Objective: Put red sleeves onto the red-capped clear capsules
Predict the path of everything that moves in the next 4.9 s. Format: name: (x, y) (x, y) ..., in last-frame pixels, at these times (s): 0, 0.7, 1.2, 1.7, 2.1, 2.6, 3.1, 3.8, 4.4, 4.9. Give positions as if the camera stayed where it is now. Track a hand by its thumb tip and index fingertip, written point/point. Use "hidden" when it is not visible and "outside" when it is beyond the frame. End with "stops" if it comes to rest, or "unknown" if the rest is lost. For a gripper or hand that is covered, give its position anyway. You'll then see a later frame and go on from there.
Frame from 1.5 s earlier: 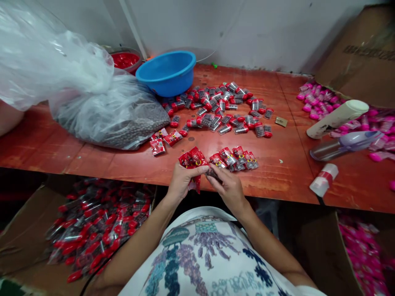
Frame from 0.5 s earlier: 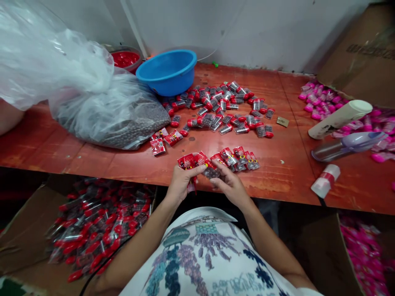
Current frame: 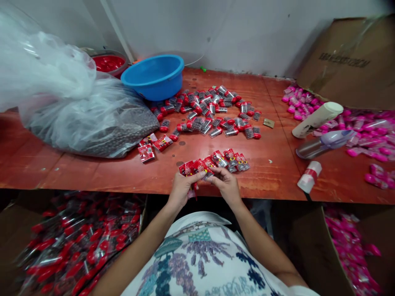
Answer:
stack of red printed sleeves: (188, 169) (213, 168) (271, 213) (264, 200) (225, 180) (181, 170) (171, 163) (173, 163) (171, 163) (169, 163)
bunch of red-sleeved capsules: (230, 161) (228, 163) (289, 212) hidden hidden hidden hidden hidden hidden hidden
left hand: (206, 172)/(202, 170) (224, 180)/(220, 155) (270, 224)/(278, 197) (283, 214)/(267, 187) (242, 183)/(235, 171) (190, 164)/(188, 161) (178, 157)/(175, 155) (179, 155)/(177, 155) (186, 162)/(181, 159) (187, 168)/(181, 162)
right hand: (208, 178)/(208, 169) (222, 167)/(227, 147) (272, 215)/(288, 194) (268, 222)/(269, 218) (238, 187)/(236, 185) (194, 165)/(187, 159) (191, 133)/(191, 124) (195, 166)/(193, 160) (194, 168)/(196, 164) (193, 171)/(192, 161)

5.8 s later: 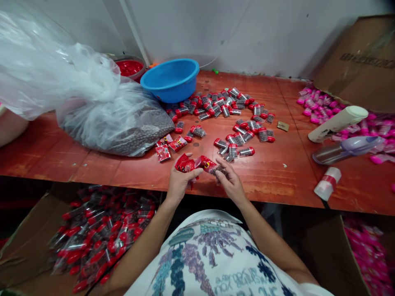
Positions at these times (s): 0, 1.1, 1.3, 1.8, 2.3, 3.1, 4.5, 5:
stack of red printed sleeves: (185, 165) (191, 169) (191, 170) (182, 170) (187, 170) (195, 174) (200, 169) (195, 166)
red-capped clear capsule: (211, 166) (210, 174) (209, 173) (210, 164) (205, 168) (208, 173) hidden (250, 170)
red-capped clear capsule: hidden hidden hidden hidden hidden hidden (234, 152) (214, 171)
left hand: (202, 170)/(193, 157) (205, 171)/(201, 169) (208, 173)/(203, 170) (198, 172)/(194, 163) (204, 170)/(198, 167) (213, 178)/(208, 173) (209, 169)/(206, 168) (202, 163)/(201, 162)
right hand: (218, 172)/(215, 162) (213, 181)/(214, 169) (214, 179)/(213, 171) (220, 174)/(219, 167) (214, 178)/(214, 171) (213, 183)/(212, 170) (232, 153)/(236, 145) (214, 177)/(212, 166)

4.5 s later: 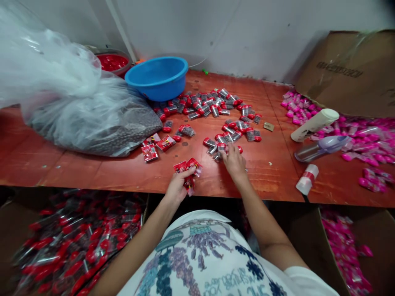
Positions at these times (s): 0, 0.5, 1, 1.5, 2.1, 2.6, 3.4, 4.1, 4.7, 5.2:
stack of red printed sleeves: (187, 169) (182, 166) (180, 166) (179, 167) (178, 167) (174, 166) (172, 167) (175, 166) (176, 167) (179, 167)
red-capped clear capsule: (222, 151) (201, 171) (200, 171) (200, 170) (199, 170) (197, 174) (194, 173) (200, 174) stops
left hand: (196, 169)/(194, 168) (190, 163)/(188, 162) (189, 163)/(186, 162) (187, 164)/(185, 163) (187, 163)/(184, 163) (182, 160)/(180, 162) (184, 163)/(182, 163) (192, 169)/(188, 168) (194, 169)/(189, 172) (199, 171)/(193, 170)
right hand: (220, 153)/(224, 144) (201, 177)/(199, 166) (201, 178)/(197, 169) (199, 176)/(198, 164) (197, 176)/(201, 165) (195, 180)/(196, 169) (196, 179)/(195, 167) (198, 179)/(197, 168) stops

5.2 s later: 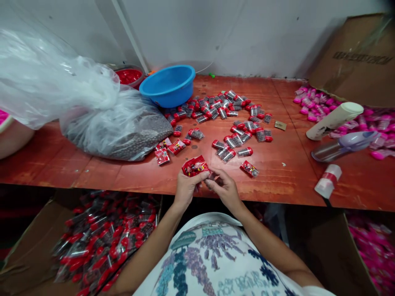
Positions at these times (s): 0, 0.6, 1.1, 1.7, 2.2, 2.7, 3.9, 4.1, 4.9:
stack of red printed sleeves: (190, 169) (188, 169) (189, 169) (192, 171) (194, 175) (193, 181) (200, 184) (206, 183) (200, 180)
red-capped clear capsule: (209, 173) (210, 176) (210, 176) (210, 176) (209, 176) (210, 181) (240, 175) (239, 172) (237, 172)
left hand: (209, 172)/(203, 172) (200, 165)/(199, 169) (206, 173)/(202, 174) (211, 175)/(204, 175) (212, 181)/(207, 180) (212, 186)/(206, 187) (205, 177)/(202, 173) (211, 186)/(206, 174) (209, 179)/(205, 176)
right hand: (208, 182)/(208, 169) (211, 182)/(208, 174) (209, 185)/(209, 176) (210, 183)/(210, 176) (212, 187)/(214, 179) (214, 193)/(216, 187) (247, 177)/(246, 176) (247, 176)/(247, 177) (213, 181)/(206, 172)

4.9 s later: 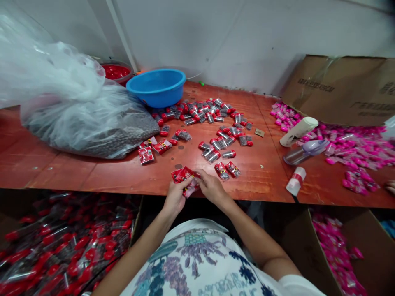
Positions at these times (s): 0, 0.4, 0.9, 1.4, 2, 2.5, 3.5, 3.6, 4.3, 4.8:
stack of red printed sleeves: (185, 178) (177, 171) (165, 168) (166, 167) (166, 165) (165, 164) (166, 162) (167, 160) (172, 165) (171, 161)
red-capped clear capsule: (205, 147) (205, 147) (201, 149) (189, 162) (191, 164) (190, 167) (188, 170) (187, 168) (191, 168) (192, 168)
left hand: (194, 177)/(190, 174) (186, 171)/(184, 167) (174, 165)/(171, 164) (172, 160)/(171, 159) (175, 159)/(172, 159) (177, 160)/(174, 159) (182, 162)/(175, 159) (184, 164)/(178, 159) (191, 167)/(187, 164) (190, 166)/(186, 164)
right hand: (198, 179)/(191, 171) (189, 169)/(185, 160) (203, 149)/(201, 147) (196, 167)/(193, 160) (198, 167)/(195, 162) (196, 170)/(195, 165) (194, 175)/(192, 168) (195, 174)/(193, 167) (198, 172)/(198, 168) (193, 177)/(196, 169)

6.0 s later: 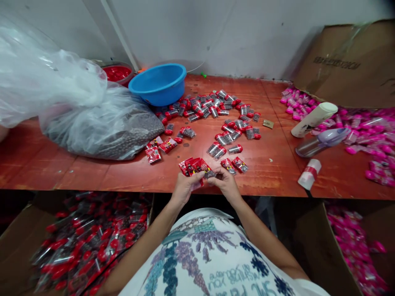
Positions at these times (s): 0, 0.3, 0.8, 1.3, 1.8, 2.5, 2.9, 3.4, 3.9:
stack of red printed sleeves: (189, 167) (190, 168) (188, 172) (189, 171) (181, 170) (177, 169) (174, 167) (173, 165) (172, 165)
red-capped clear capsule: (207, 171) (208, 172) (221, 171) (223, 168) stops
red-capped clear capsule: (220, 153) (220, 153) (220, 153) (220, 153) (213, 151) (197, 168) (197, 169) (196, 173) (194, 169)
left hand: (205, 173)/(201, 168) (206, 175)/(203, 171) (197, 171)/(196, 169) (200, 172)/(196, 169) (185, 163)/(183, 163) (184, 161)/(181, 160) (184, 161)/(181, 161) (185, 162)/(181, 161) (191, 167)/(187, 164)
right hand: (207, 180)/(211, 174) (211, 180)/(211, 173) (223, 174)/(225, 167) (207, 169)/(201, 162) (211, 153)/(215, 144) (197, 176)/(195, 160) (197, 178)/(194, 161) (198, 180)/(193, 164) (199, 177)/(198, 167)

